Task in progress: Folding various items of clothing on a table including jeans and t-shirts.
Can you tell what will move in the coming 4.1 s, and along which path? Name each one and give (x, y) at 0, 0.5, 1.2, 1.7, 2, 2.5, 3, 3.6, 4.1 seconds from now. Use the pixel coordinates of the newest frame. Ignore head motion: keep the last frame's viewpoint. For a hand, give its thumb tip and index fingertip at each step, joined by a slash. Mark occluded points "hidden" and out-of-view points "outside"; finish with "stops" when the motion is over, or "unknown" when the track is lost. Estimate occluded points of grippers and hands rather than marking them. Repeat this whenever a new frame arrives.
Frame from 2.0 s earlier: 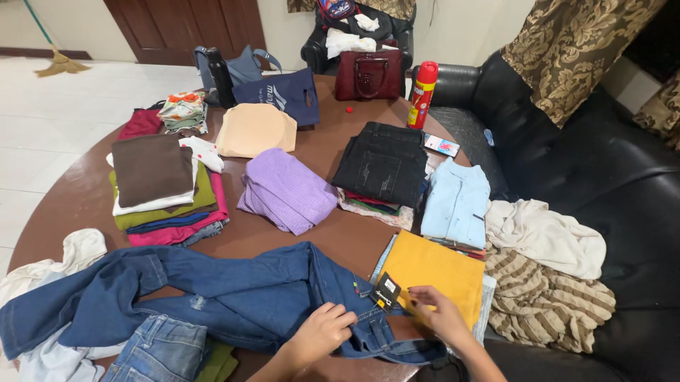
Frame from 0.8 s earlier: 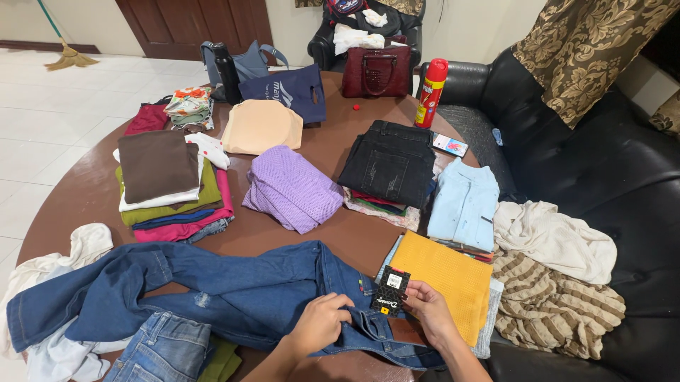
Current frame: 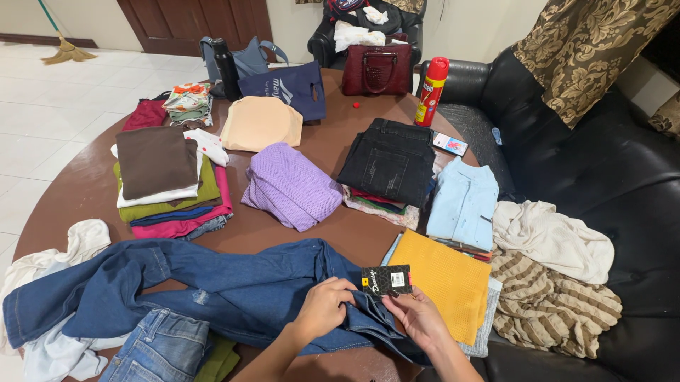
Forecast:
dark blue jeans with tag: (253, 293) (253, 293) (254, 291) (251, 291) (256, 292) (271, 299) (314, 290) (332, 257) (337, 280)
left hand: (341, 304)/(353, 306) (343, 301)/(351, 301) (352, 295)/(357, 291) (353, 291)/(357, 288) (361, 280)/(364, 274) (372, 267)/(372, 248) (311, 270)/(307, 240) (302, 278)/(297, 265) (306, 316)/(311, 296)
right hand: (398, 295)/(396, 286) (399, 294)/(396, 283) (405, 294)/(403, 283) (414, 282)/(408, 281) (414, 277)/(430, 255) (408, 270)/(410, 233) (495, 208)/(512, 172) (541, 197)/(558, 178) (495, 258)/(515, 236)

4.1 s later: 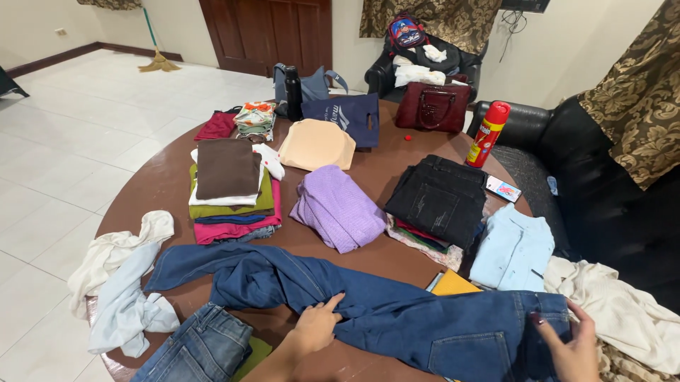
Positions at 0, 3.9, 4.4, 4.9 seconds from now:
dark blue jeans with tag: (367, 308) (361, 266) (338, 301) (341, 294)
left hand: (330, 338)/(338, 319) (175, 179)/(178, 168) (231, 286)/(222, 249) (191, 231)/(188, 228)
right hand: (542, 320)/(567, 301) (628, 283)/(645, 289) (400, 338)/(411, 310) (411, 337)/(401, 319)

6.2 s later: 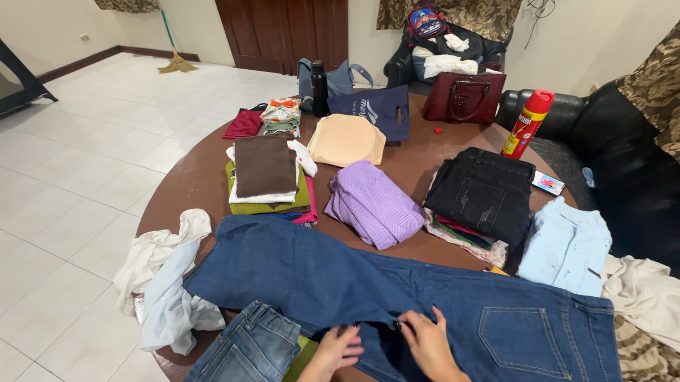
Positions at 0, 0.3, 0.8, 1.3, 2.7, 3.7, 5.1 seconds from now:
dark blue jeans with tag: (388, 297) (387, 308) (389, 308) (381, 296) (388, 304) (378, 235) (374, 285)
left hand: (356, 325)/(352, 329) (291, 279)/(300, 274) (218, 272)/(232, 260) (217, 263)/(233, 258) (230, 279)/(224, 285) (190, 169)/(197, 185) (156, 318)/(153, 311)
right hand: (402, 327)/(400, 320) (449, 318)/(445, 315) (427, 369)/(428, 338) (474, 281)/(474, 275) outside/(418, 367) (586, 228)/(586, 227) (493, 307)/(491, 299)

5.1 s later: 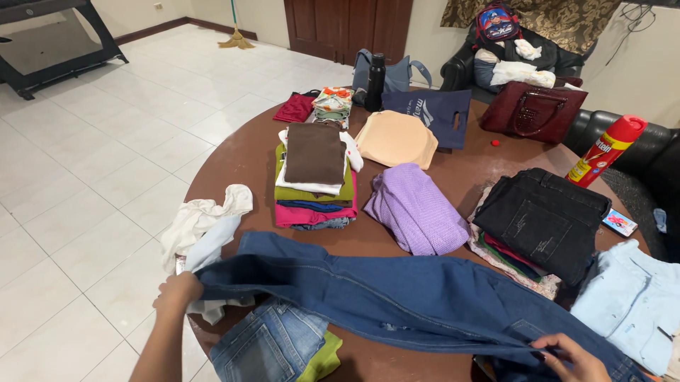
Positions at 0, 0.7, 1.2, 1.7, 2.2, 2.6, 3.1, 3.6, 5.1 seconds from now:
dark blue jeans with tag: (409, 299) (414, 303) (405, 296) (412, 307) (411, 294) (416, 209) (391, 315) (451, 337) (464, 340)
left hand: (193, 286)/(190, 278) (231, 268)/(238, 268) (167, 296)/(168, 290) (177, 304)/(187, 301) (165, 173)/(166, 165) (133, 134)/(133, 118) (185, 197)/(156, 175) (385, 361)/(417, 317) (349, 355)/(361, 338)
right hand: (538, 351)/(537, 342) (532, 358)/(530, 342) (537, 350)/(535, 338) (529, 367)/(522, 336) (558, 364)/(548, 333) outside (454, 369)/(446, 355) (495, 332)/(484, 330) outside/(613, 367)

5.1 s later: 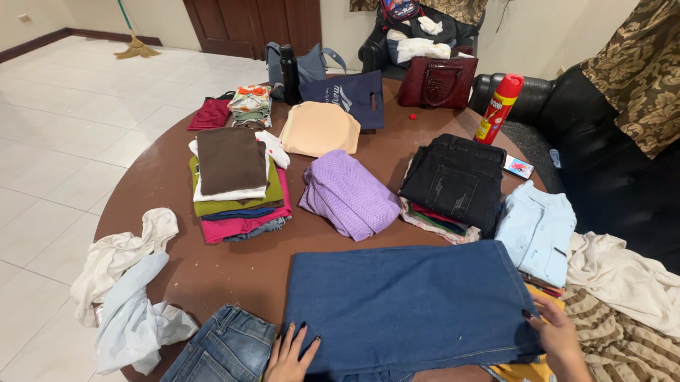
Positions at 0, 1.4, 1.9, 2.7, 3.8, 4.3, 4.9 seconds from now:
dark blue jeans with tag: (409, 308) (375, 301) (348, 305) (354, 306) (337, 307) (337, 306) (347, 304)
left hand: (307, 355)/(317, 335) (271, 261)/(273, 243) (331, 308)/(324, 282) (352, 326)/(340, 297) (394, 366)/(387, 325) (381, 358)/(370, 318) (360, 331)/(350, 305)
right hand: (531, 319)/(526, 294) (494, 299)/(510, 297) (355, 334)/(354, 301) (401, 344)/(401, 331) (420, 339)/(427, 305) (438, 321)/(448, 291) (460, 349)/(480, 353)

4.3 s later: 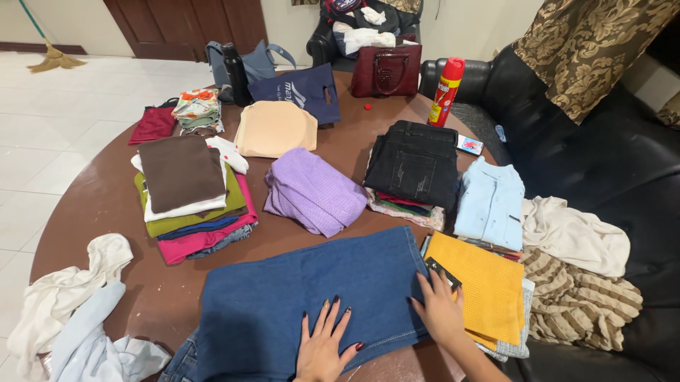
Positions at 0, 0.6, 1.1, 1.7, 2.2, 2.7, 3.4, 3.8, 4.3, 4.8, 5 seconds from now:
dark blue jeans with tag: (313, 306) (323, 301) (334, 298) (338, 295) (327, 305) (327, 300) (329, 295) (337, 305) (336, 289) stops
left hand: (362, 348)/(347, 311) (339, 325)/(326, 302) (347, 318)/(331, 294) (275, 277)/(318, 274) (290, 311)/(275, 279) (318, 293)/(301, 261) (311, 300)/(280, 280) (299, 307)/(298, 297) (255, 323)/(280, 305) (327, 303)/(312, 274) (321, 309)/(299, 283)
right hand: (412, 301)/(417, 271) (436, 322)/(454, 323) (424, 287)/(425, 278) (339, 351)/(322, 307) (354, 331)/(349, 305) (351, 312)/(358, 276) (362, 303)/(381, 274) (379, 309)/(376, 300) (395, 306)/(387, 288) (350, 310)/(353, 274) (352, 328)/(355, 298)

